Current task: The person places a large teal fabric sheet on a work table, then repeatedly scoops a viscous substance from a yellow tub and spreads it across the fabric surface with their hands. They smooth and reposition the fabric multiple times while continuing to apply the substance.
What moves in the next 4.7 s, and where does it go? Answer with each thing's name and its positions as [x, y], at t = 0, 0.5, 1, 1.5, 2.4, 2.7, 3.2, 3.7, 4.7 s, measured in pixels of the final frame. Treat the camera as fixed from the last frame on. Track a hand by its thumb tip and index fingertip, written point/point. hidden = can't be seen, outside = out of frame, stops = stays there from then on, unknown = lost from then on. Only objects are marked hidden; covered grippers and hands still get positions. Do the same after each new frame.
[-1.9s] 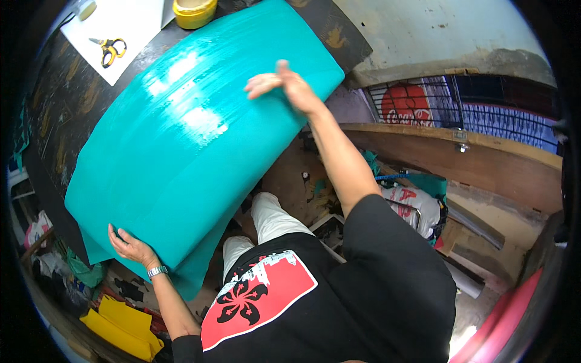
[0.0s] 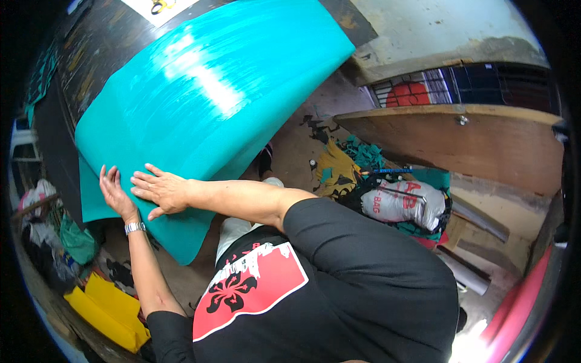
large teal fabric sheet: [200, 113] [215, 95] [223, 79] [228, 80] [274, 64] [250, 61] [225, 79] [240, 70] [253, 70]
left hand: [104, 178]/[105, 165] [106, 176]/[104, 168] [110, 174]/[106, 169] [114, 174]/[108, 169] [262, 72]/[251, 65] [233, 69]/[221, 59] [200, 109]/[172, 78] [228, 87]/[196, 58] [186, 94]/[155, 76]
right hand: [150, 220]/[133, 183] [280, 94]/[285, 68] [327, 52]/[336, 40] [360, 47]/[368, 51] [422, 8]/[441, 15] outside outside outside/[262, 8] unknown

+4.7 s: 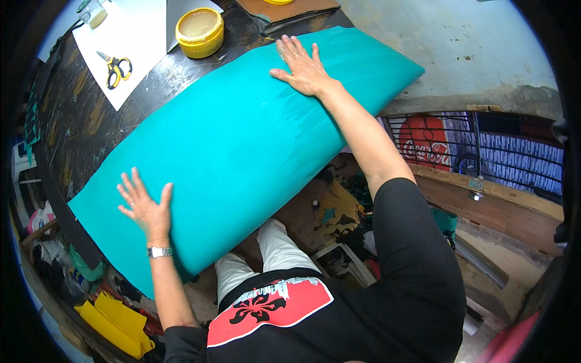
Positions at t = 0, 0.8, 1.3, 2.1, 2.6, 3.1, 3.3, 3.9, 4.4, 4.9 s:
large teal fabric sheet: [241, 150] [212, 162] [197, 172] [222, 159] [204, 177] [193, 177] [193, 181] [211, 169] [227, 159] [192, 190]
left hand: [169, 185]/[133, 169] [123, 216]/[104, 213] [125, 217]/[105, 214] [120, 220]/[101, 216] [123, 219]/[104, 214] [131, 242]/[109, 239] [128, 237]/[110, 230] unknown

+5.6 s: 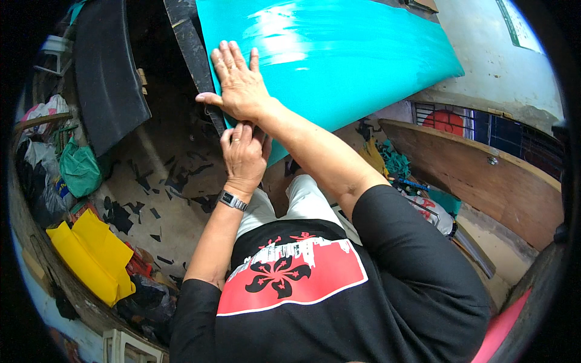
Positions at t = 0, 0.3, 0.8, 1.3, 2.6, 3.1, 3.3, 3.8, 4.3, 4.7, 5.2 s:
large teal fabric sheet: [313, 64] [323, 61] [326, 54] [323, 54] [334, 62] [323, 60] [326, 61] [331, 61] [322, 61] [326, 56] [326, 54]
left hand: [268, 140]/[259, 126] [270, 135]/[261, 104] [264, 95]/[241, 67] [257, 91]/[231, 65] [252, 113]/[237, 89] [260, 136]/[241, 108] [261, 134]/[242, 106] [269, 105]/[241, 77] [269, 107]/[243, 79] [269, 118]/[264, 97] [268, 112]/[255, 83]
right hand: [198, 99]/[218, 48] [180, 90]/[188, 57] outside outside [330, 69]/[357, 43] [210, 89]/[229, 43] [280, 67]/[300, 35] [250, 40]/[246, 24] [348, 47]/[373, 37] [225, 76]/[246, 32] [316, 1]/outside

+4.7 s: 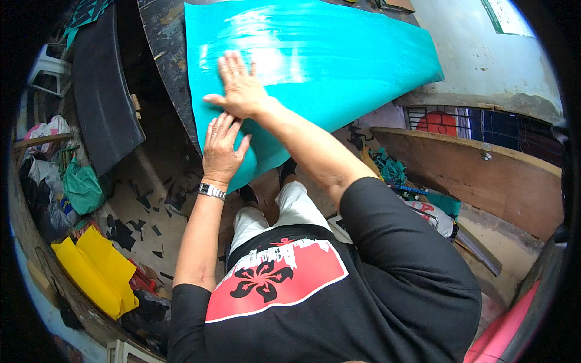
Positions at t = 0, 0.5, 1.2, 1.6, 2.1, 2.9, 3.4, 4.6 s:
large teal fabric sheet: [295, 73] [296, 70] [294, 71] [294, 69] [301, 68] [305, 68] [321, 53] [327, 64]
left hand: [246, 137]/[239, 117] [245, 131]/[231, 105] [243, 134]/[224, 110] [242, 133]/[226, 110] [234, 140]/[217, 116] [233, 141]/[215, 119] [269, 81]/[262, 58] [347, 6]/outside
right hand: [204, 101]/[221, 57] [276, 21]/[282, 3] outside outside outside outside outside [344, 28]/[358, 13]

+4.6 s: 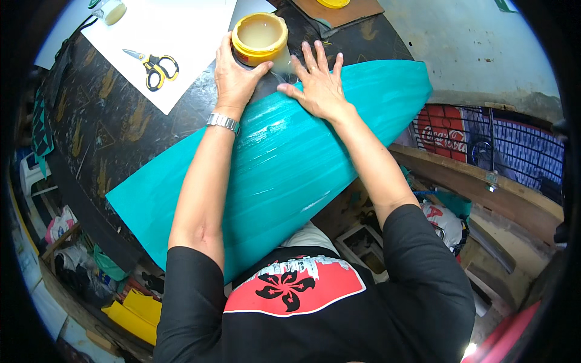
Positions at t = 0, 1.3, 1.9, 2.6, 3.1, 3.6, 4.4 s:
large teal fabric sheet: [268, 163] [255, 180] [249, 185] [244, 200] [260, 184] hidden hidden
yellow glue tub: [260, 40] [253, 22] stops
left hand: [270, 64]/[234, 32] [249, 142]/[247, 116] [249, 138]/[247, 114] [249, 145]/[242, 113] [250, 140]/[247, 114] unknown
right hand: [279, 94]/[296, 55] [249, 88]/[249, 69] [256, 18]/outside unknown

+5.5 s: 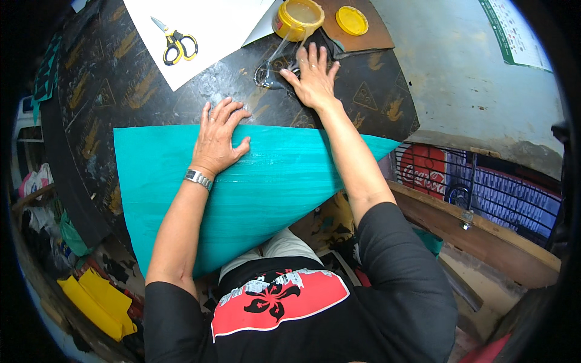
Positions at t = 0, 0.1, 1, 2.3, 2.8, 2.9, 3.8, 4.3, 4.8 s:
large teal fabric sheet: hidden [245, 187] [234, 184] [241, 187] [250, 182] [250, 180] [250, 177] [249, 177] [218, 198]
yellow glue tub: [299, 19] [299, 19] [291, 11] [370, 80] [378, 81] [378, 81] [374, 68] stops
right hand: [281, 72]/[302, 49] [271, 70]/[291, 45] [298, 7]/outside [372, 94]/[375, 90] [430, 72]/[425, 66] [398, 69]/[403, 69] [377, 68]/[387, 84] [446, 74]/[414, 56] [353, 93]/[293, 101]

